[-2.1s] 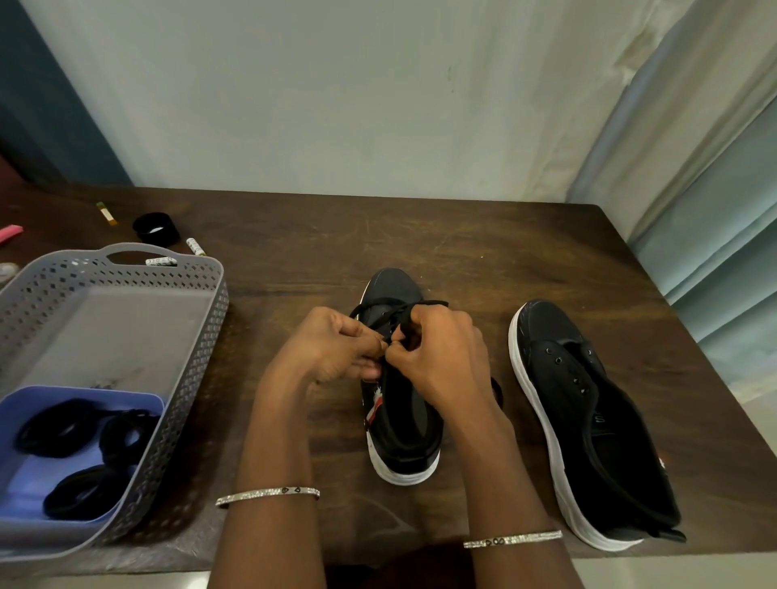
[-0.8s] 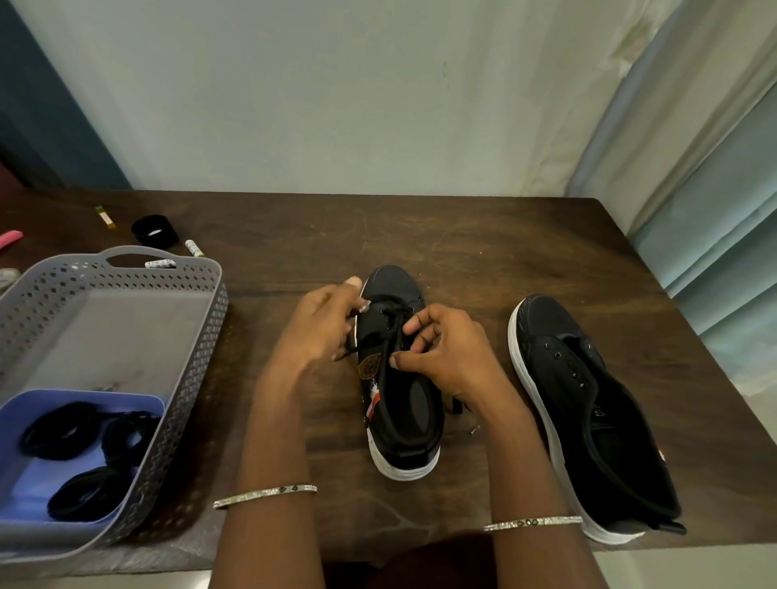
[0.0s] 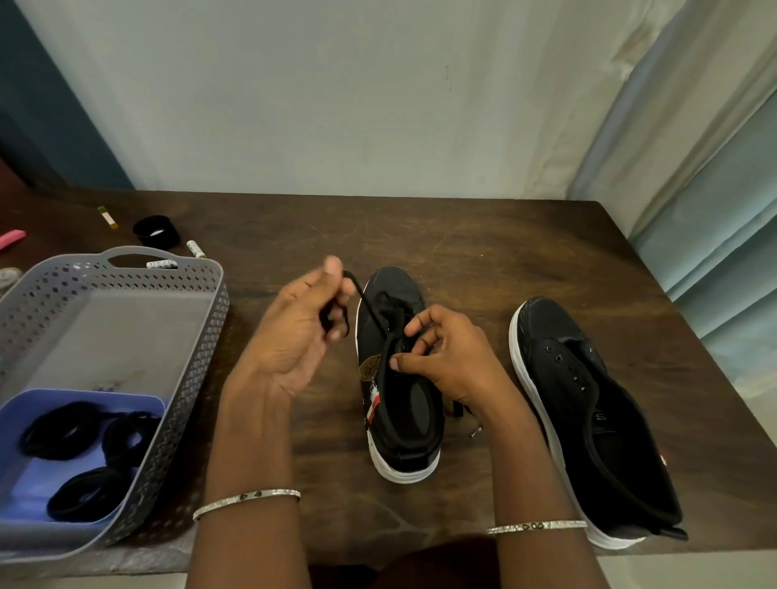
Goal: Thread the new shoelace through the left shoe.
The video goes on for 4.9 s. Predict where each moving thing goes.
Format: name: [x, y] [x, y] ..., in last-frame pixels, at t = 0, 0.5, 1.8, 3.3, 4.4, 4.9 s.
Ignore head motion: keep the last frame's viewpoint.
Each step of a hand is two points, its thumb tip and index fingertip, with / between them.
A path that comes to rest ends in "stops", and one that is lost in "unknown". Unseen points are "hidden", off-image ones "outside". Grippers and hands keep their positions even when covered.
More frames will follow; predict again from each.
black shoelace: [365, 304] [398, 326] [372, 339] [392, 329] [346, 404] [398, 323]
left hand: [339, 261]/[353, 290] [386, 327]/[382, 329] [340, 335]/[352, 347] [383, 346]/[386, 345] [378, 343]/[381, 358] [383, 336]/[385, 356]
right hand: [388, 364]/[407, 335] [390, 364]/[407, 334] [392, 366]/[415, 341] [396, 351]/[400, 339] [412, 353]/[407, 344] [412, 346]/[415, 350]

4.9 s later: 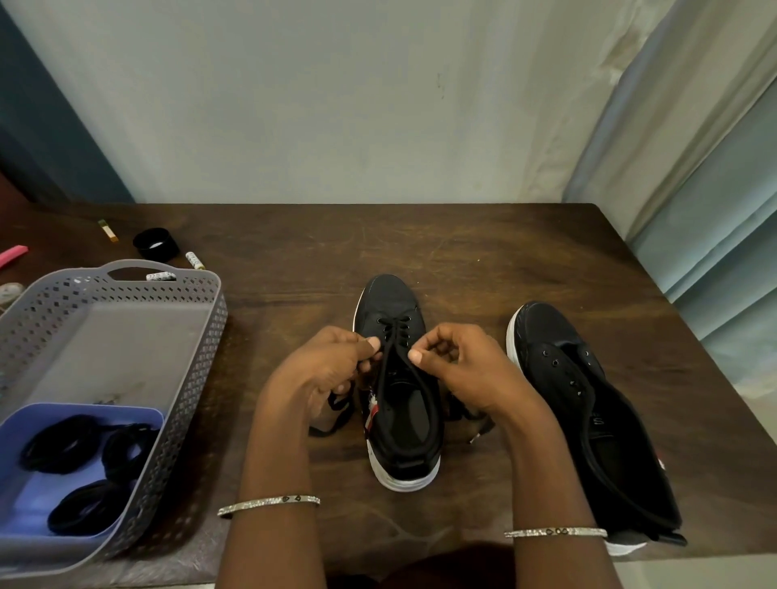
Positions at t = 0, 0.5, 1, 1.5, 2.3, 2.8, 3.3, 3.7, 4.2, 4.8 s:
left hand: [379, 343]/[381, 363] [387, 343]/[386, 357] [377, 347]/[383, 359] [367, 337]/[379, 345] [383, 343]/[388, 340] [379, 329]/[386, 332] [387, 340]/[388, 340] [385, 340]/[392, 339] [392, 340]/[393, 339] [388, 335]/[380, 334]
right hand: [408, 354]/[411, 357] [401, 360]/[410, 373] [427, 346]/[424, 356] [421, 342]/[411, 335] [403, 341]/[403, 341] [412, 329]/[412, 335] [410, 346]/[405, 340] [410, 349]/[408, 341] [409, 349]/[404, 341] [395, 364]/[400, 337]

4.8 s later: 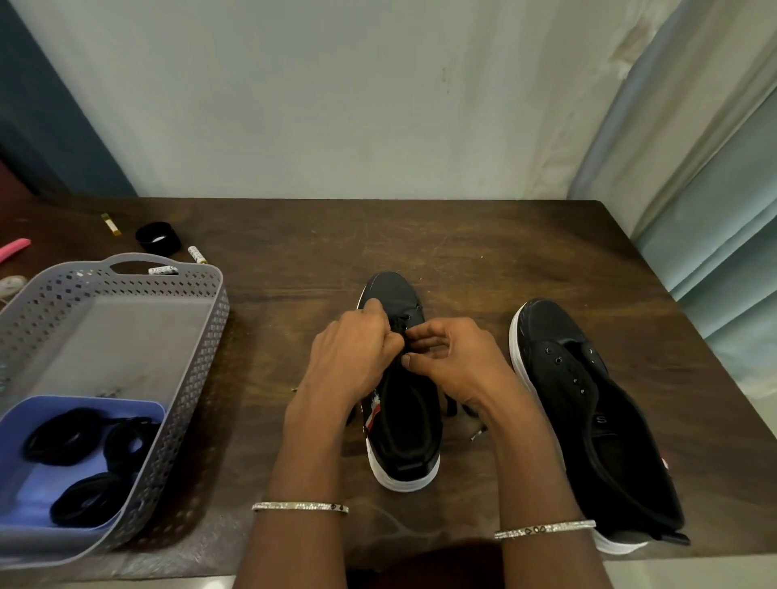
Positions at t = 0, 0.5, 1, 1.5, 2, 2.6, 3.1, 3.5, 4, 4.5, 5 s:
black sneaker with white sole: [399, 385] [399, 382] [399, 383] [398, 383] [398, 383] [398, 384] [400, 385] [406, 422] stops
black shoelace: [401, 323] [393, 327] [395, 329] [396, 328] [396, 329] [397, 331] [397, 332] [399, 342] [407, 375] [395, 364] hidden
left hand: [390, 331]/[382, 330] [378, 334]/[381, 342] [364, 353]/[372, 359] [374, 344]/[377, 352] [395, 344]/[384, 352] [383, 353]/[380, 362] [375, 351]/[376, 361] [374, 363]/[376, 393] [345, 306]/[352, 358] [365, 101]/[375, 221] unknown
right hand: [397, 360]/[403, 333] [406, 361]/[416, 360] [420, 352]/[420, 362] [424, 344]/[422, 350] [409, 348]/[411, 360] [423, 352]/[419, 361] [417, 352]/[424, 369] [427, 365]/[434, 388] [456, 326]/[458, 374] [475, 220]/[495, 268] unknown

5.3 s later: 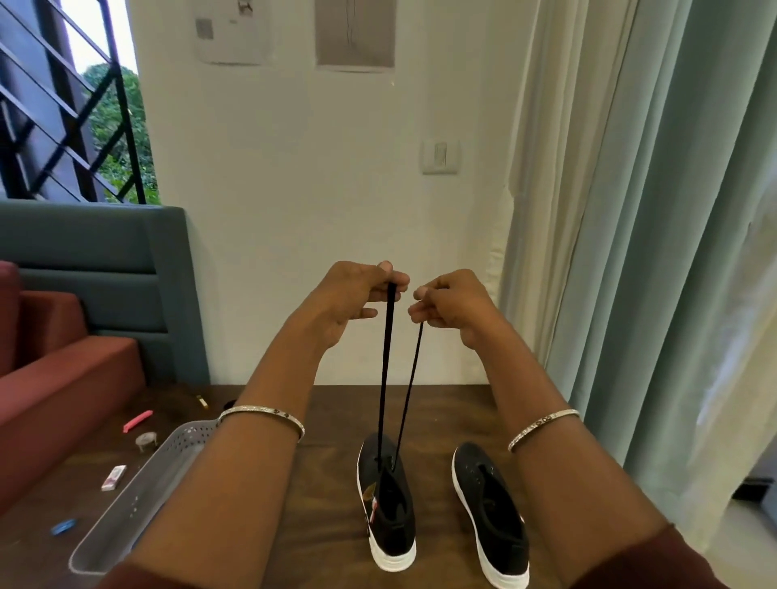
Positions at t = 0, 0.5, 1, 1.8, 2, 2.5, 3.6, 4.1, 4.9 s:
black shoelace: [387, 364] [394, 347] [402, 336] [404, 335] [403, 334] [400, 340] [430, 359] [412, 295] [404, 329]
left hand: [388, 265]/[404, 280] [400, 276]/[385, 256] [408, 261]/[407, 259] [409, 261]/[408, 257] [409, 261]/[408, 258] [407, 261]/[411, 260] [399, 273]/[414, 275] [399, 277]/[403, 285] [408, 261]/[403, 270]
right hand: [424, 294]/[419, 299] [414, 276]/[407, 282] [417, 261]/[419, 262] [413, 256]/[413, 256] [413, 256]/[413, 256] [423, 257]/[421, 259] [422, 270]/[420, 287] [404, 305]/[411, 306] [414, 261]/[407, 279]

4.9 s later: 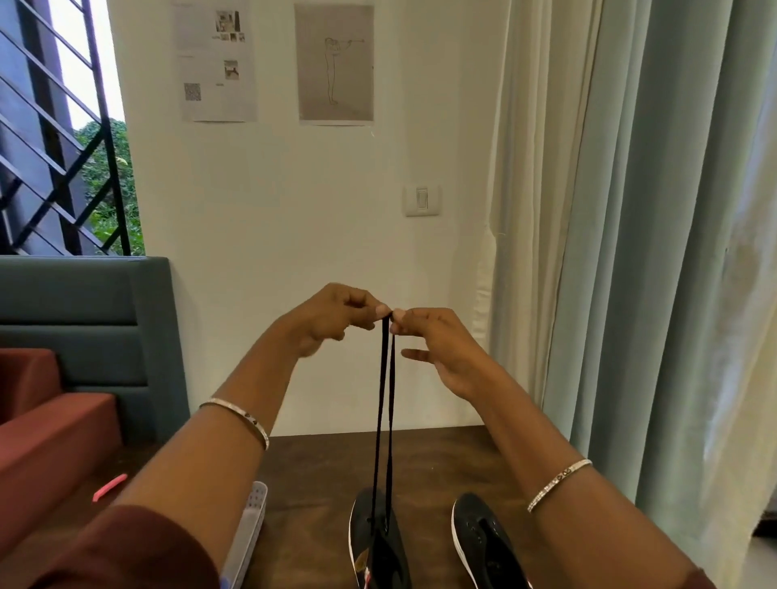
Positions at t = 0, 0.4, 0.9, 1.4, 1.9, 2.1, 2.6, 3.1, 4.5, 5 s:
black shoelace: [387, 383] [397, 394] [393, 450] [385, 480] [384, 528] [384, 531] [383, 533] [311, 546] [380, 530] [390, 513]
left hand: [389, 311]/[384, 321] [345, 350]/[348, 356] [328, 424]/[321, 434] [374, 414]/[360, 431] [294, 524]/[286, 543] [298, 541]/[287, 557] [329, 533]/[301, 538] [377, 530]/[379, 528] [354, 493]/[363, 511] [375, 495]/[385, 494]
right hand: [394, 311]/[388, 330] [455, 351]/[466, 362] [457, 448]/[465, 468] [426, 428]/[438, 438] [477, 526]/[492, 542] [480, 528]/[492, 546] [450, 521]/[462, 518] [391, 534]/[395, 539] [413, 495]/[406, 508] [411, 489]/[400, 489]

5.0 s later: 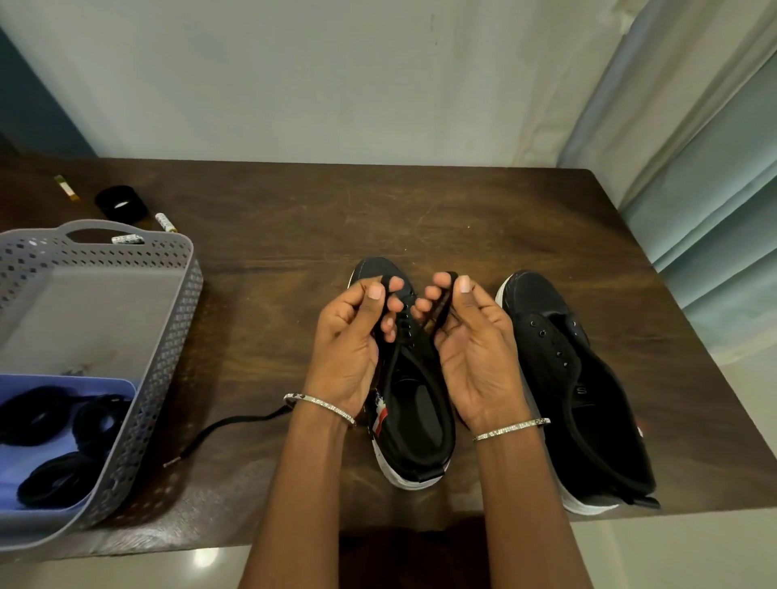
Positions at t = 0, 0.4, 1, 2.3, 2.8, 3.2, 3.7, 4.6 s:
black shoelace: [410, 317] [406, 292] [405, 308] [396, 320] [398, 322] [394, 323] [400, 317] [400, 333]
left hand: [383, 286]/[402, 284] [398, 300]/[379, 287] [407, 316]/[404, 295] [389, 316]/[382, 316] [391, 303]/[388, 310] [390, 302]/[388, 316] [389, 301]/[379, 311] [355, 299]/[343, 316]
right hand: [456, 279]/[433, 277] [413, 302]/[417, 292] [408, 306]/[399, 303] [409, 344]/[400, 309] [396, 340]/[399, 310] [401, 337]/[398, 306] [422, 302]/[409, 305] [455, 298]/[444, 317]

